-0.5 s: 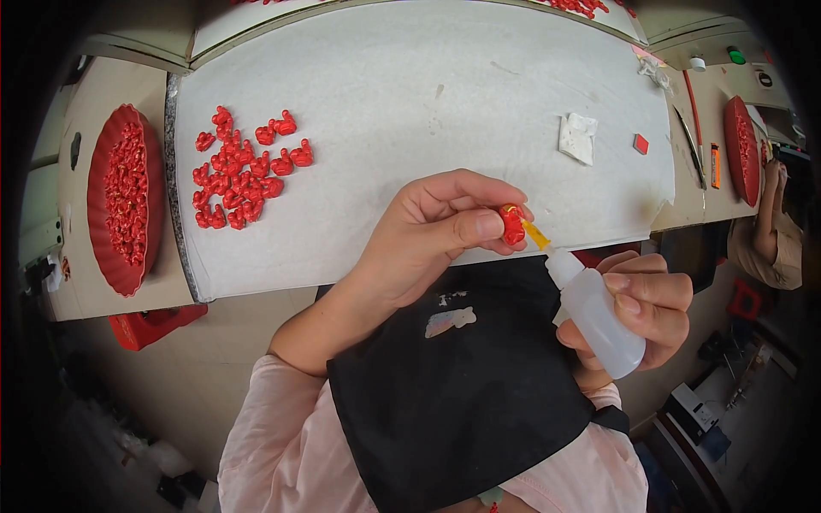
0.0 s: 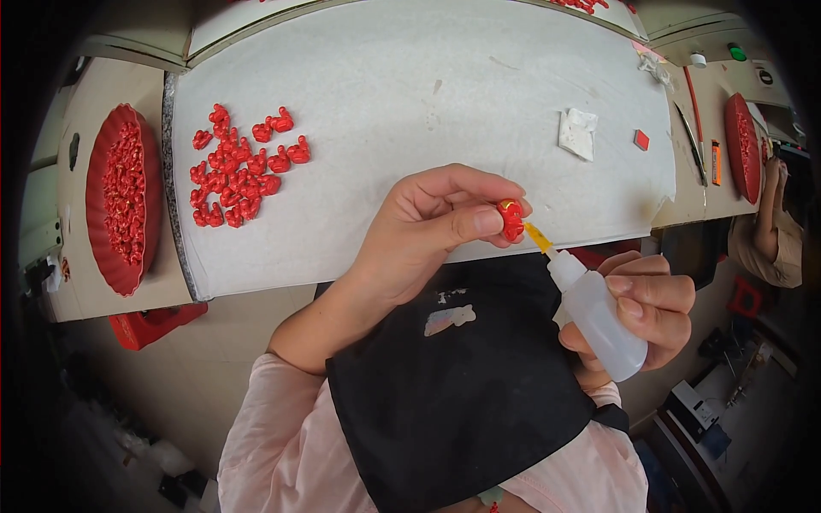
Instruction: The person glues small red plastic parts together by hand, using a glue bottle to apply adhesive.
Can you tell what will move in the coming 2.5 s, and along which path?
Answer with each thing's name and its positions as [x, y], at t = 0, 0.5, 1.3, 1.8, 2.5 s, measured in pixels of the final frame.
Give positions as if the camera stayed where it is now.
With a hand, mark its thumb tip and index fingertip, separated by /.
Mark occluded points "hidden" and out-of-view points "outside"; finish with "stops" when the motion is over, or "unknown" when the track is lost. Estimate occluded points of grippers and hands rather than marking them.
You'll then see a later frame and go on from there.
translucent glue bottle with yellow nozzle: [597, 317] [595, 319] [605, 51] outside [606, 165]
red plastic figurine body with gold trim: [511, 221] [508, 223] [478, 194] [495, 178] [510, 198]
left hand: [494, 217]/[510, 194] [492, 223]/[510, 195] [451, 192]/[475, 165] [465, 179]/[495, 156] [482, 191]/[507, 172]
right hand: [547, 343]/[625, 305] [544, 348]/[620, 306] [580, 65]/[593, 25] outside [555, 160]/[558, 148]

